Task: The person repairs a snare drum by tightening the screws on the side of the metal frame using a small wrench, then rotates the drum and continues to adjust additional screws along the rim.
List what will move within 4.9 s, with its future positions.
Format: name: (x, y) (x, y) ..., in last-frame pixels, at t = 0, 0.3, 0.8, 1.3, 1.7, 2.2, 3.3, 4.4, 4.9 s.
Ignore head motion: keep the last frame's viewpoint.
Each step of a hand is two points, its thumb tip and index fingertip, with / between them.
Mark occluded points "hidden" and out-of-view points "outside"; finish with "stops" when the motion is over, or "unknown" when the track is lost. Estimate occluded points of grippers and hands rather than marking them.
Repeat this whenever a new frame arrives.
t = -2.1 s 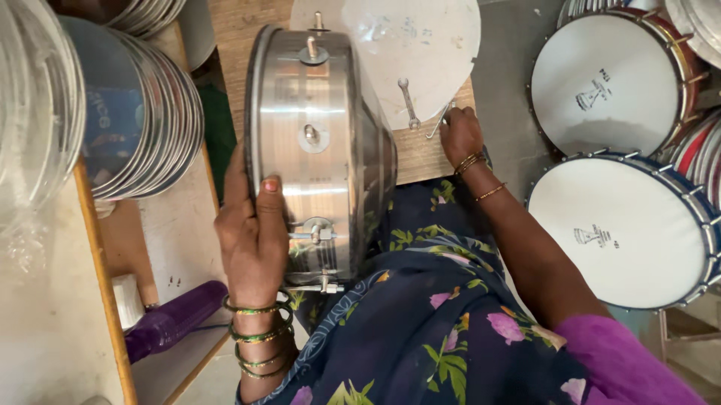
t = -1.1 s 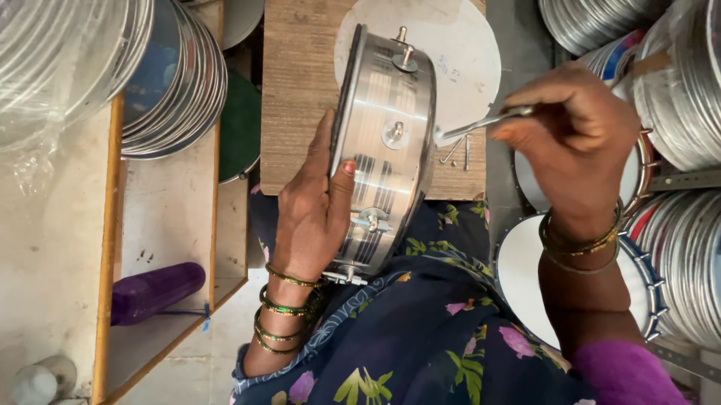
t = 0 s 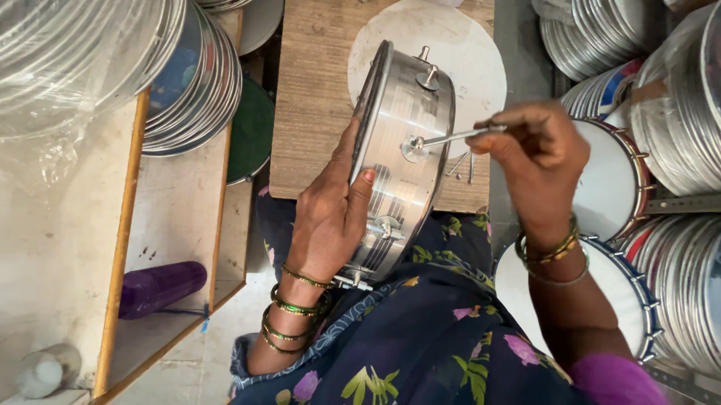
steel snare drum: (399, 163) (413, 167) (417, 167) (415, 165) (416, 163) (421, 162) (427, 158) (427, 158) (421, 159)
metal hook tension rod: (462, 135) (424, 150) (405, 146) (406, 142) (415, 142) (424, 148) (416, 145) (416, 146) (408, 144)
left hand: (369, 169)/(351, 117) (381, 173)/(365, 119) (385, 177)/(359, 123) (381, 173)/(365, 118) (384, 174)/(374, 118) (391, 178)/(384, 122) (389, 173)/(377, 120) (391, 176)/(378, 120) (383, 173)/(367, 120)
right hand: (485, 133)/(497, 121) (446, 156)/(464, 145) (433, 152)/(444, 149) (446, 149)/(448, 141) (450, 137)/(461, 106) (465, 138)/(486, 95) (446, 162)/(449, 152) (444, 164)/(447, 156) (438, 158)/(441, 150)

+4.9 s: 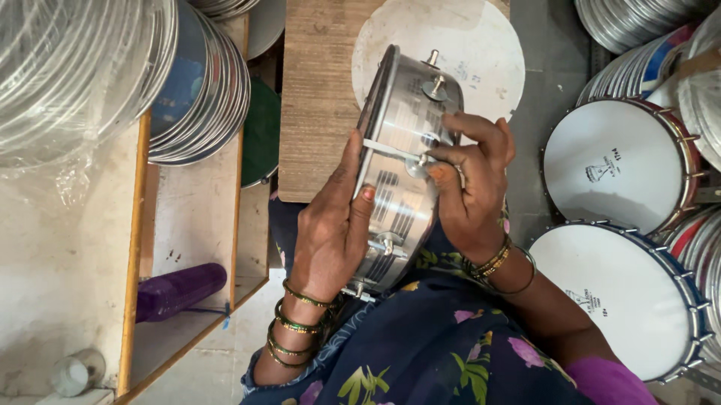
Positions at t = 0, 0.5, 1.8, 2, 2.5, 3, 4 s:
steel snare drum: (408, 169) (409, 168) (357, 110) (372, 130) (402, 122) (406, 123) (404, 136)
metal hook tension rod: (397, 152) (396, 149) (344, 117) (362, 150) (391, 188) (391, 208) (387, 226)
left hand: (368, 185)/(350, 131) (369, 185)/(346, 132) (329, 160)/(311, 123) (343, 188)/(320, 146) (369, 141)/(348, 97) (365, 152)/(347, 117) (362, 177)/(343, 140)
right hand: (429, 164)/(434, 155) (424, 164)/(430, 153) (379, 121)/(386, 116) (393, 157)/(400, 152) (395, 198)/(407, 186) (484, 168)/(483, 153) (465, 164)/(463, 159)

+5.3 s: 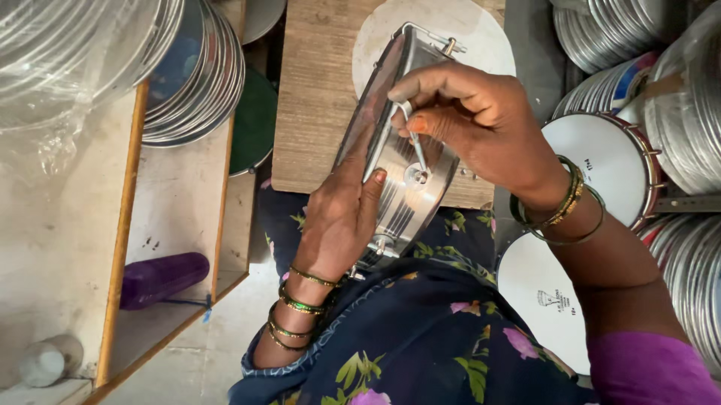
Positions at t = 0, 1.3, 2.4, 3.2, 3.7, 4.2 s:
steel snare drum: (403, 158) (388, 152) (411, 143) (405, 149) (406, 146) (401, 141)
metal hook tension rod: (413, 137) (392, 156) (385, 154) (391, 151) stops
long metal tension nut: (483, 152) (483, 152) (483, 152) (483, 162) (445, 169) (441, 166)
left hand: (382, 172)/(365, 119) (384, 169)/(361, 127) (369, 165)/(342, 144) (367, 163)/(347, 137) (376, 168)/(351, 142) (377, 170)/(349, 141)
right hand: (416, 119)/(398, 95) (382, 158)/(380, 131) (460, 177)/(468, 175) (467, 157)/(473, 155) (442, 172)/(448, 156) (440, 170)/(446, 155)

